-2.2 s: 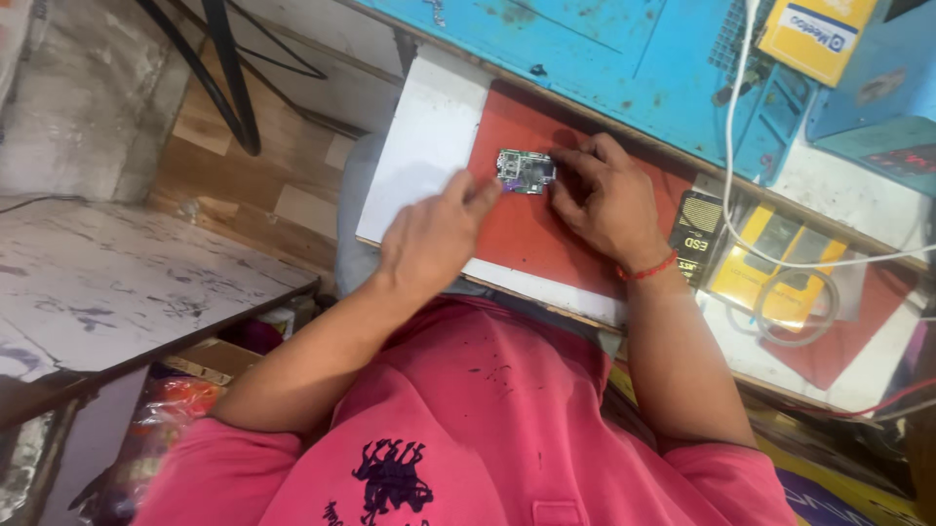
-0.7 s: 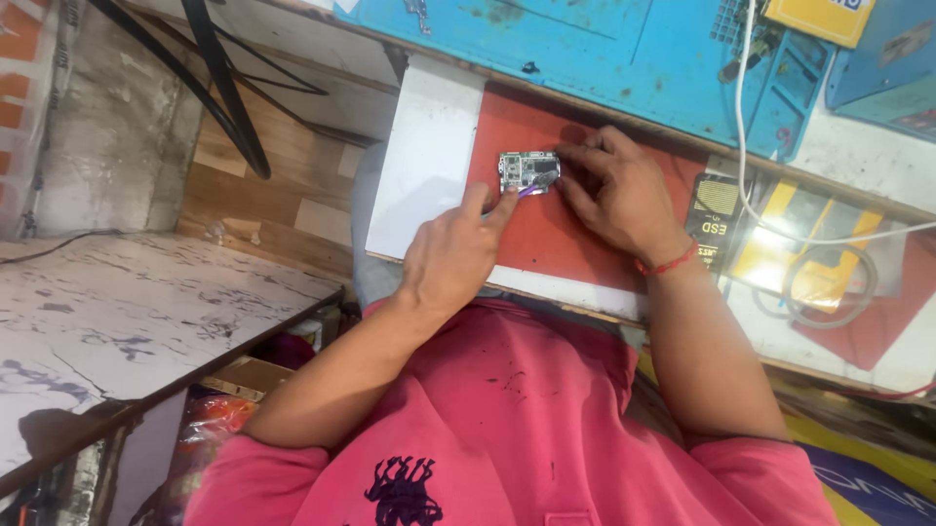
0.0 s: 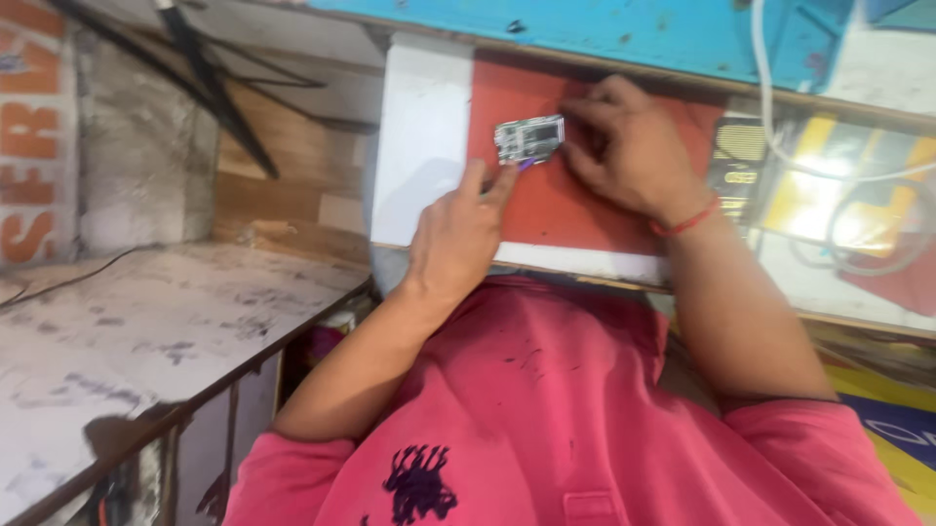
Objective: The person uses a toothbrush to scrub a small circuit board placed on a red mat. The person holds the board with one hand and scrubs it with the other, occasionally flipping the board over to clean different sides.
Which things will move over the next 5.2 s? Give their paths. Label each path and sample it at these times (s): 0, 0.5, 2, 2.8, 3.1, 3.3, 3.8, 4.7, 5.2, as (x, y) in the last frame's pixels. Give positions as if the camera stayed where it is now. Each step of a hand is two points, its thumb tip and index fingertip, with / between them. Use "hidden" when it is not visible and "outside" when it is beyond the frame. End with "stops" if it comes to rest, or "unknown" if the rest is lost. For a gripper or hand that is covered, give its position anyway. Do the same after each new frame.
purple toothbrush: (522, 165) (531, 130) (495, 139) (504, 159) (505, 164) (483, 138) (489, 131) (497, 160) (497, 160)
left hand: (492, 188)/(516, 146) (496, 187)/(512, 147) (466, 188)/(487, 150) (460, 187)/(481, 148) (471, 185)/(475, 156) (461, 181)/(477, 141) (469, 189)/(485, 150) (469, 191)/(482, 157) (463, 190)/(473, 161)
right hand: (570, 139)/(568, 98) (569, 140)/(567, 104) (553, 162)/(547, 111) (542, 161)/(539, 113) (541, 161)/(537, 112) (540, 162)/(534, 114) (545, 163)/(539, 111) (550, 157)/(548, 120) (547, 155)/(547, 123)

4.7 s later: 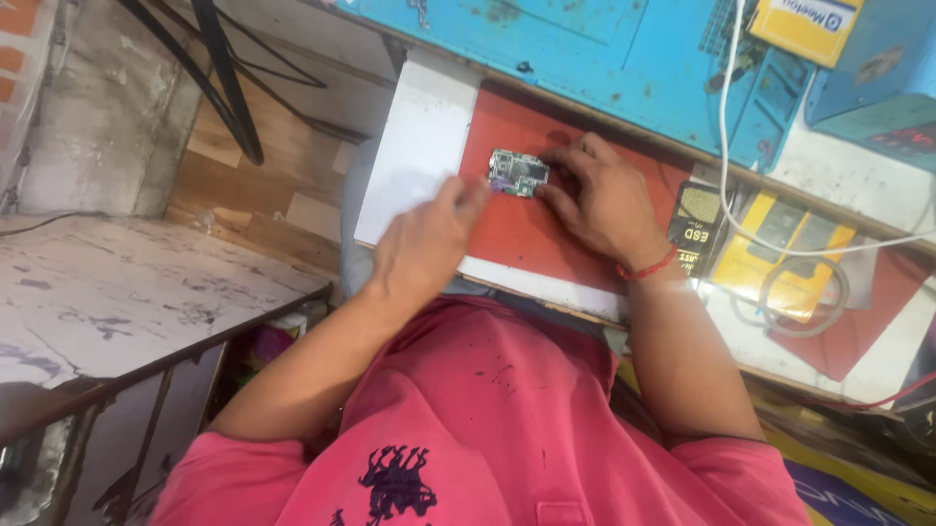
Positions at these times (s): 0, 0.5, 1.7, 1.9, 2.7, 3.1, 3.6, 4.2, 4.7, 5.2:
purple toothbrush: (496, 184) (495, 185) (486, 169) (496, 193) (493, 191) (508, 192) (510, 203) (503, 175) (494, 158) (495, 157)
left hand: (465, 208)/(483, 179) (458, 207)/(472, 181) (456, 214)/(476, 181) (457, 213)/(485, 175) (452, 226)/(475, 186) (473, 209)/(492, 176) (469, 216)/(496, 185) (471, 204)/(488, 172) stops

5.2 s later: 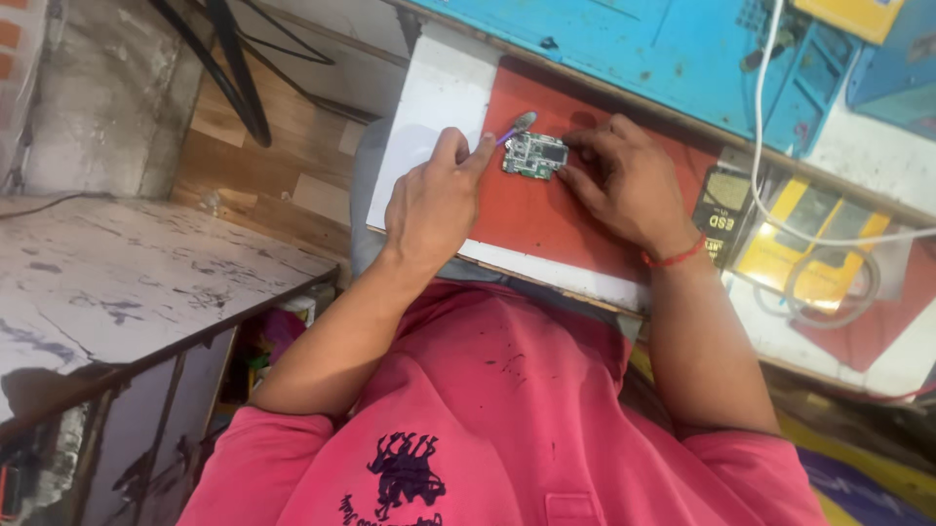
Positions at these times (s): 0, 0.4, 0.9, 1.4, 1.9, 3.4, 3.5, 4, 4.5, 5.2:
purple toothbrush: (503, 139) (503, 163) (500, 165) (512, 169) (519, 168) (506, 168) (497, 167) (492, 156) (530, 161) (535, 149)
left hand: (473, 185)/(495, 151) (460, 191)/(487, 155) (458, 194)/(486, 158) (464, 188)/(493, 155) (487, 180)/(491, 159) (456, 191)/(487, 157) (455, 195)/(488, 160) (453, 196)/(483, 158) (488, 203)/(514, 167) (495, 189)/(515, 148)

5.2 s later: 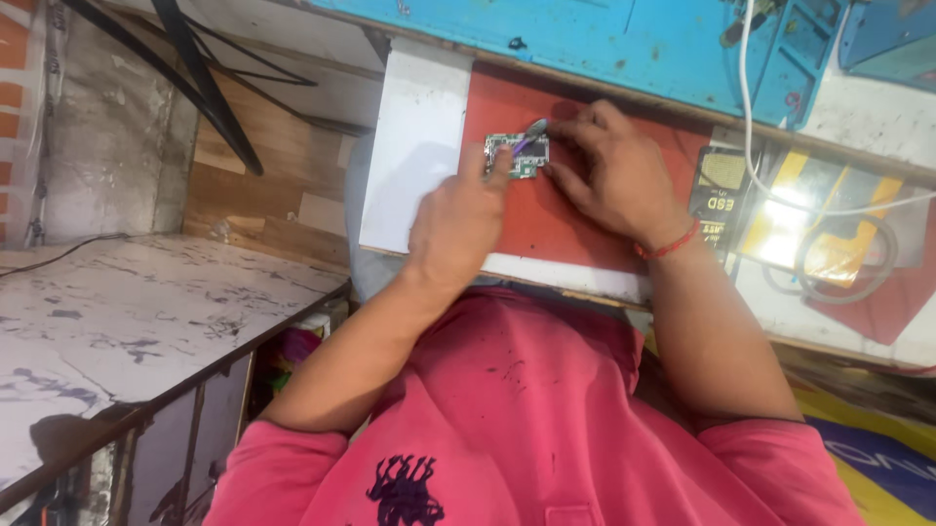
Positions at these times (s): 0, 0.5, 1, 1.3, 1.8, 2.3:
purple toothbrush: (518, 148) (519, 181) (488, 173) (468, 148) (480, 157) outside
left hand: (483, 193)/(498, 150) (480, 203)/(500, 167) (442, 200)/(470, 160) (436, 197)/(467, 159) (442, 191)/(473, 153) outside

